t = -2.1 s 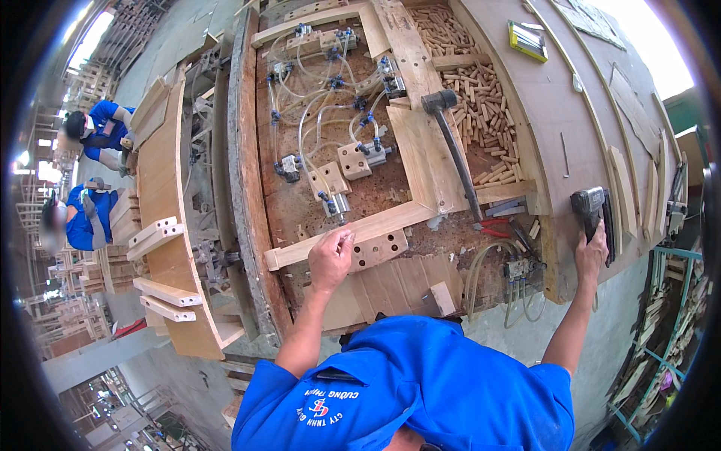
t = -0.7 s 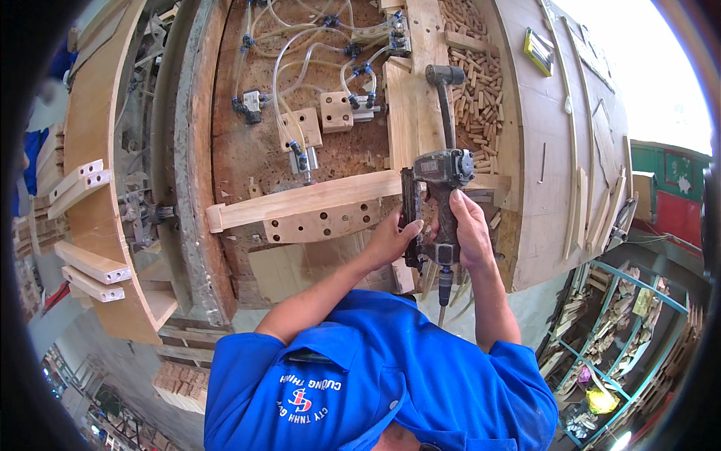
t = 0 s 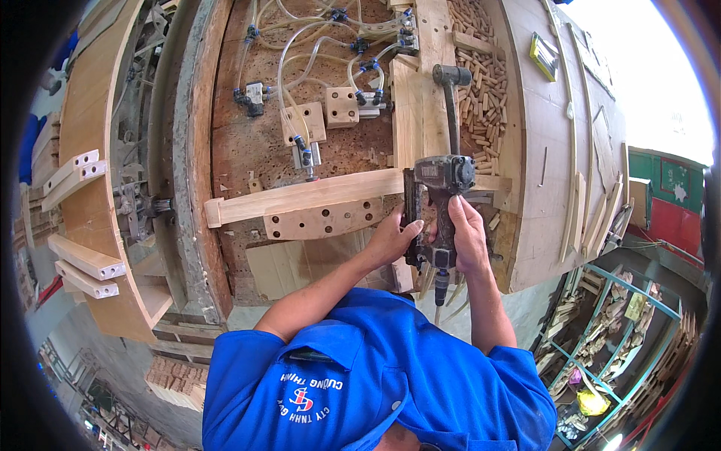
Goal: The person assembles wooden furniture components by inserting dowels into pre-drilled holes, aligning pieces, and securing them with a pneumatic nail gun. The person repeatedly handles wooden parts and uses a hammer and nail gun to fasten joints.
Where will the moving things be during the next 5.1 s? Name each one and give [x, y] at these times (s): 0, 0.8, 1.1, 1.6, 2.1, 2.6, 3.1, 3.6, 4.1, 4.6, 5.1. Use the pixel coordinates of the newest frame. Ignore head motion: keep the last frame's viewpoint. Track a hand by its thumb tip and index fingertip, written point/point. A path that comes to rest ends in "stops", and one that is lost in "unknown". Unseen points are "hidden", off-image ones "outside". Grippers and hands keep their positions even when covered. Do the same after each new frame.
pneumatic nail gun: [439, 206] [454, 211] [455, 206] [452, 204] [453, 209] [445, 208] [530, 228] [552, 229] [551, 235] stops
left hand: [422, 222]/[416, 206] [434, 231]/[427, 218] [434, 229]/[426, 216] [432, 226]/[424, 218] [432, 229]/[425, 218] [429, 229]/[422, 212] [416, 204]/[411, 182] [261, 97]/[255, 102] [269, 174]/[258, 180] [275, 173]/[264, 179] [279, 162]/[265, 172]
right hand: [454, 196]/[434, 201] [471, 201]/[450, 205] [475, 195]/[452, 203] [469, 191]/[448, 200] [469, 197]/[448, 203] [460, 198]/[440, 203] [542, 228]/[530, 232] [548, 228]/[562, 222] [483, 253]/[496, 250] stops

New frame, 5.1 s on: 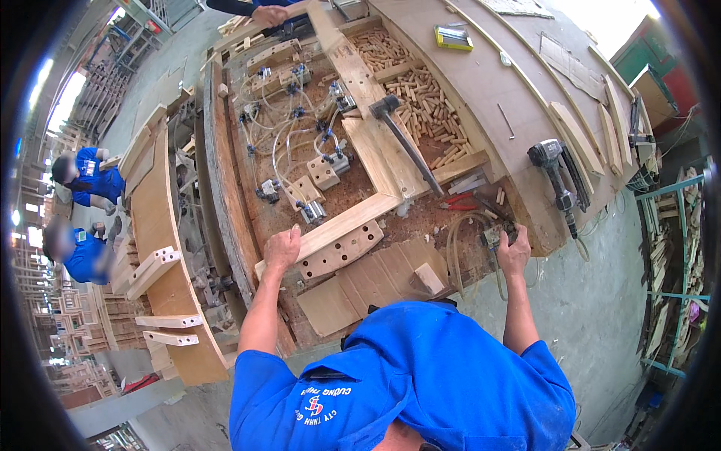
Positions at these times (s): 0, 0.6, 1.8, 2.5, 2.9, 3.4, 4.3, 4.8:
L-shaped wooden frame assembly: [381, 198] [303, 45] [513, 37] [485, 24] stops
mitered wooden rail with drilled holes: [168, 321] [168, 321] [168, 321] [176, 316] [233, 283] [322, 257] [318, 262] [344, 296]
mitered wooden rail with drilled holes: [170, 338] [170, 338] [170, 338] [174, 334] [231, 305] [332, 268] [327, 273] [353, 305]
small wooden dowel: hidden hidden hidden hidden hidden hidden [374, 224] [396, 261]
left hand: [298, 225]/[294, 238] [346, 175]/[348, 204] [280, 262]/[285, 260] [170, 328]/[165, 307] [241, 308]/[219, 288] [343, 271]/[326, 245] [346, 269]/[331, 245] [371, 301]/[359, 281]
right hand: [504, 231]/[516, 221] [362, 261]/[372, 222] [502, 58]/[510, 59] [477, 176]/[477, 167] [449, 162]/[453, 154] [431, 121]/[434, 120] [387, 227]/[386, 225] [402, 262]/[405, 259]

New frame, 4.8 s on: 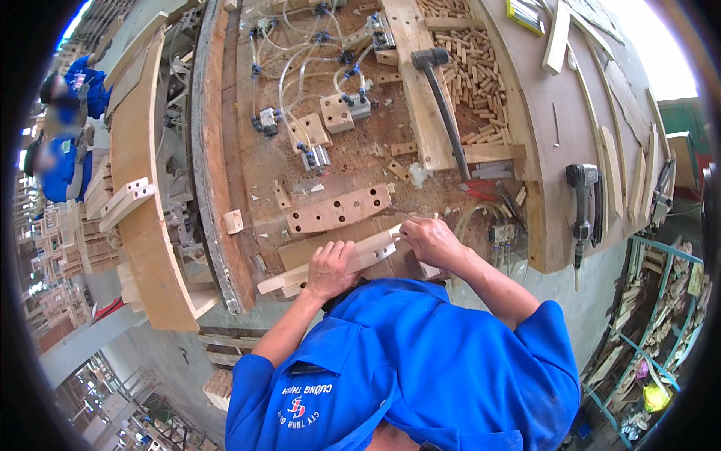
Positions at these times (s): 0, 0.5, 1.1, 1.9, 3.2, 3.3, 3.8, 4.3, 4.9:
mitered wooden rail with drilled holes: [332, 257] [336, 260] [334, 256] [339, 256] [383, 172] [355, 163] [302, 201] [295, 214] [320, 238]
mitered wooden rail with drilled holes: [340, 268] [344, 269] [344, 268] [346, 266] [388, 218] [385, 201] [440, 207] [471, 189] [452, 207]
small wooden dowel: [399, 235] [398, 231] hidden hidden [365, 165] [335, 152] [294, 158] hidden hidden
small wooden dowel: hidden hidden hidden [412, 218] [385, 142] [352, 125] [263, 133] hidden hidden
left hand: [360, 268]/[352, 245] [359, 266]/[353, 245] [362, 265]/[353, 245] [359, 262]/[352, 238] [395, 237]/[362, 197] [398, 228]/[362, 176] [346, 220]/[316, 166] [326, 249]/[256, 180] [337, 275]/[280, 198]
right hand: [405, 238]/[408, 234] [396, 239]/[402, 234] [477, 77]/[475, 73] [420, 219]/[419, 212] [363, 271]/[376, 208] [359, 249]/[379, 185] [401, 238]/[435, 147] [450, 222]/[477, 128] [456, 234]/[466, 154]

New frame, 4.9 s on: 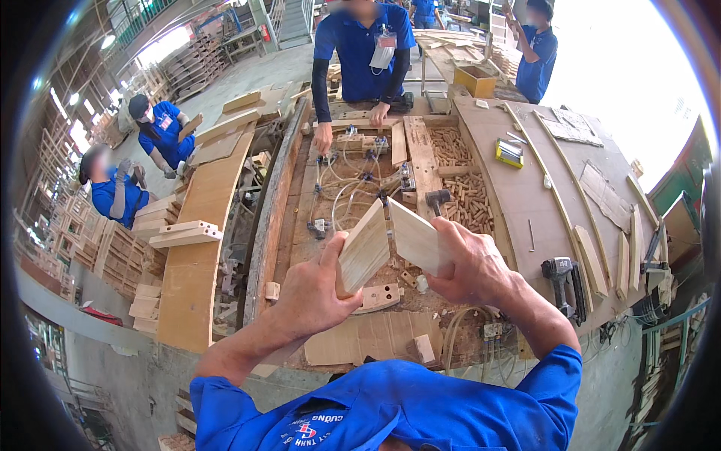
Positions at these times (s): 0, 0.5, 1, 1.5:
mitered wooden rail with drilled holes: [358, 254] [363, 262] [381, 288] [377, 279]
mitered wooden rail with drilled holes: [422, 242] [425, 239] [431, 274] [425, 261]
left hand: [360, 288]/[344, 231] [386, 288]/[351, 218] [394, 315]/[367, 248] [392, 302]/[369, 228]
right hand: [433, 277]/[433, 225] [428, 264]/[428, 215] [435, 297]/[434, 259] [425, 282]/[429, 245]

